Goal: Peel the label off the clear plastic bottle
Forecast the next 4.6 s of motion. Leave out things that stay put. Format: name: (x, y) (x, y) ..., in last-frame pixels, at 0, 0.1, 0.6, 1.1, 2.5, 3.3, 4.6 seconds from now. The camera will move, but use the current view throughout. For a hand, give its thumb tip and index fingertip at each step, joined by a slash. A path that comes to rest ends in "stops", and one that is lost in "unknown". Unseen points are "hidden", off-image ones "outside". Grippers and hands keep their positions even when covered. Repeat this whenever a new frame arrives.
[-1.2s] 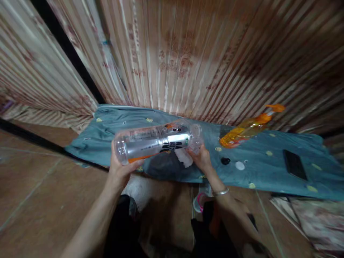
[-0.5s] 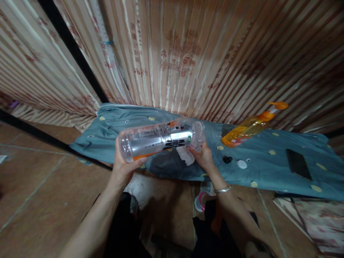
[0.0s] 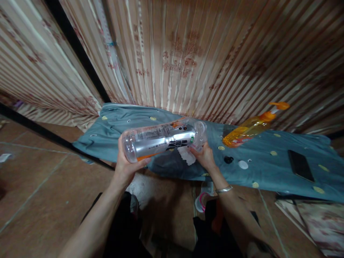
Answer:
left hand: (152, 159)/(132, 133) (152, 160)/(132, 133) (154, 164)/(133, 137) stops

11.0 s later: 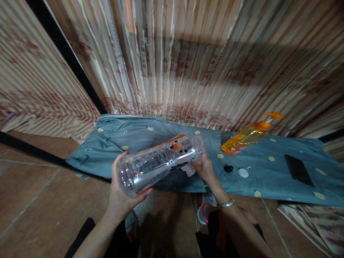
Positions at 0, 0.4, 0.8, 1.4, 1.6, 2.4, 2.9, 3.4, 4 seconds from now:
right hand: (189, 158)/(195, 151) (189, 158)/(195, 151) (188, 159)/(197, 147) (187, 157)/(203, 142) (189, 155)/(203, 140) (190, 154)/(195, 146) stops

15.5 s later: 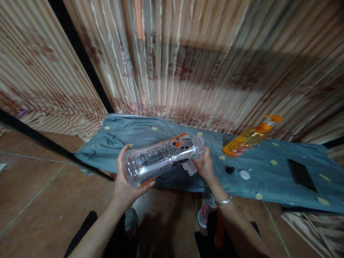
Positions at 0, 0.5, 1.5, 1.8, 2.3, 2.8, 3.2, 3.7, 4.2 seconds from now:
left hand: (157, 178)/(129, 145) (155, 177)/(128, 145) (155, 174)/(128, 145) (155, 175)/(128, 145) (151, 174)/(127, 145) (154, 178)/(130, 145) (151, 176)/(128, 145) stops

